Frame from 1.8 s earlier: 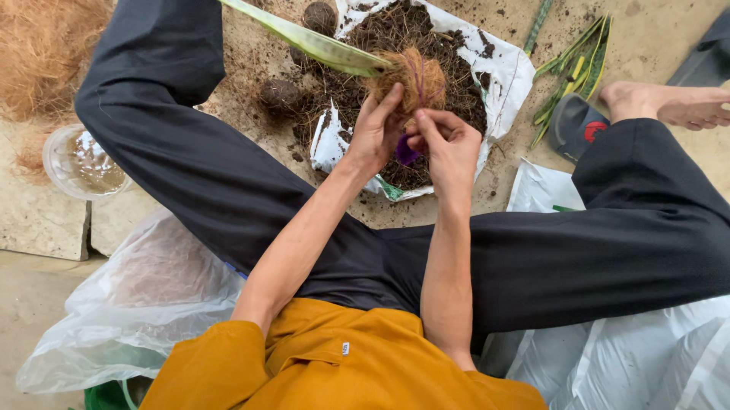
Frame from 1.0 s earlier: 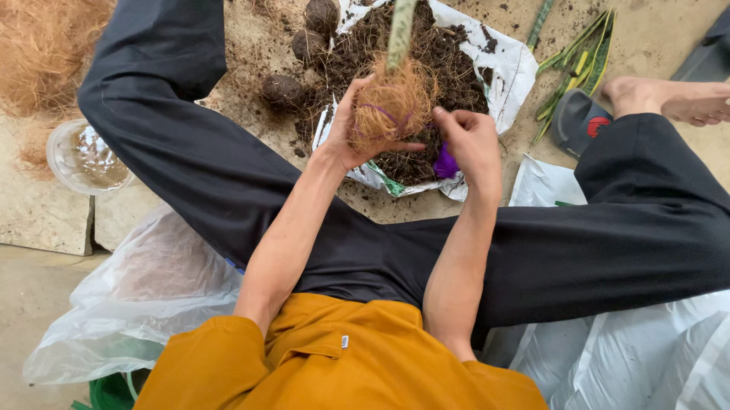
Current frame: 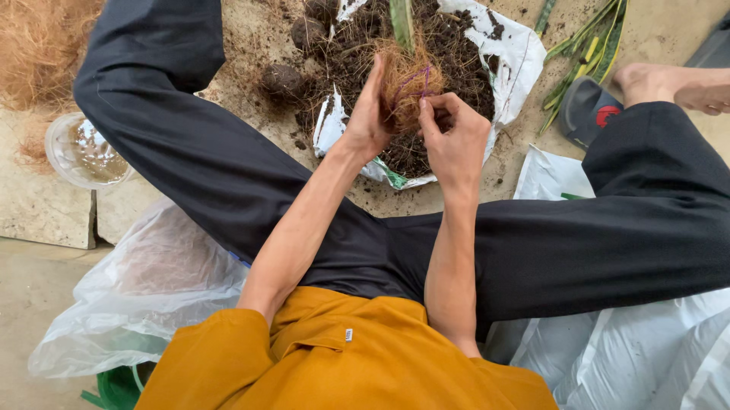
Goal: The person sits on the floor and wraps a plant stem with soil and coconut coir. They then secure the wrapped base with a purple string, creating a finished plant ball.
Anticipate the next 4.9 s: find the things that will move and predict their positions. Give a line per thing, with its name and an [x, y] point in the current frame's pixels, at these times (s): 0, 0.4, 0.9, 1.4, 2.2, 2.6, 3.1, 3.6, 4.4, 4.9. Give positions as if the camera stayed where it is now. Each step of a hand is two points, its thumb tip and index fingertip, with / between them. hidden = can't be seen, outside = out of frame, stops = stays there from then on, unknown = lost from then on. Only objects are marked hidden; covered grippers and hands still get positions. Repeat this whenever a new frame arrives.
snake plant with coir-wrapped ball: [411, 84] [409, 66] [409, 65] [398, 73] [419, 98] [409, 76] [412, 73] [413, 98] [425, 105] [408, 72]
purple string spool: hidden hidden hidden [444, 146] [445, 150] [442, 152] [438, 154] [431, 154] [450, 132] [438, 131]
left hand: [386, 67]/[412, 70] [403, 63]/[414, 59] [381, 57]/[419, 69] [369, 56]/[411, 50] [413, 103]/[416, 76] [411, 88]/[404, 60] [392, 72]/[405, 58] [402, 93]/[416, 66] [430, 119]/[422, 85] [403, 72]/[408, 67]
right hand: [424, 104]/[425, 105] [421, 104]/[427, 101] [418, 103]/[417, 101] [437, 97]/[440, 109] [451, 89]/[444, 88] [424, 96]/[421, 93] [419, 109]/[411, 108] [448, 100]/[451, 103] [463, 86]/[449, 99] [406, 103]/[400, 107]

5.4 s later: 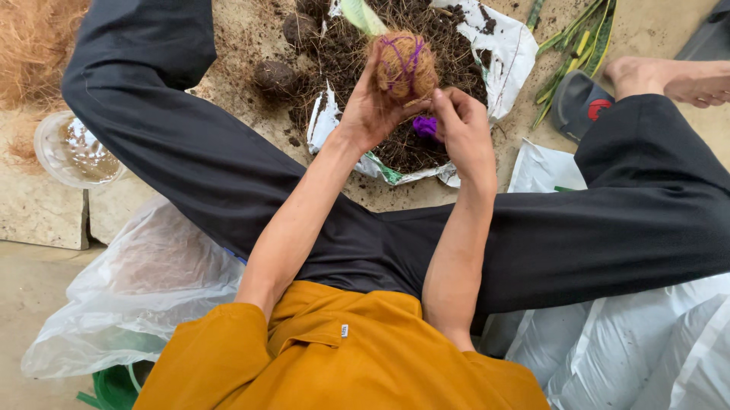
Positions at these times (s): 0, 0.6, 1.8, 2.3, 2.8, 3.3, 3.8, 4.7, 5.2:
snake plant with coir-wrapped ball: [403, 67] [415, 89] [398, 71] [393, 78] [405, 99] [405, 88] [407, 90] [398, 72] [396, 77]
purple string spool: [424, 128] [431, 129] hidden [430, 109] [441, 113] [434, 120] [441, 106] [452, 129] [423, 113]
left hand: [370, 56]/[405, 45] [427, 103]/[417, 53] [385, 66]/[389, 59] [362, 58]/[394, 55] [409, 93]/[402, 65] [416, 111]/[415, 91] [409, 95]/[416, 68] [369, 53]/[394, 51] [365, 53]/[402, 55]
right hand: [437, 92]/[434, 113] [445, 97]/[437, 111] [405, 99]/[401, 100] [427, 101]/[429, 106] [450, 94]/[456, 82] [437, 95]/[446, 80] [415, 100]/[440, 88] [421, 88]/[415, 116] [457, 75]/[454, 96]

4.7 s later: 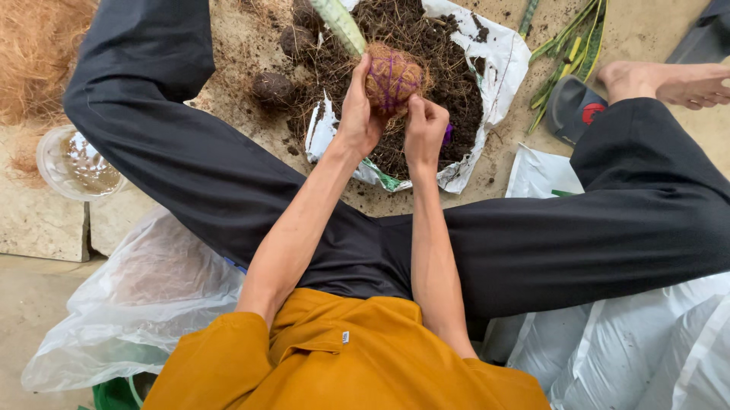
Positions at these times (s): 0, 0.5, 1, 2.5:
snake plant with coir-wrapped ball: [391, 79] [389, 84] [399, 99] [406, 110]
purple string spool: [446, 133] [418, 118] [442, 127] [442, 127]
left hand: [363, 61]/[387, 58] [358, 61]/[395, 62] [400, 80]/[395, 71] [397, 97]/[406, 91]
right hand: [415, 94]/[410, 121] [451, 80]/[448, 101] [450, 84]/[402, 71] [422, 86]/[403, 90]

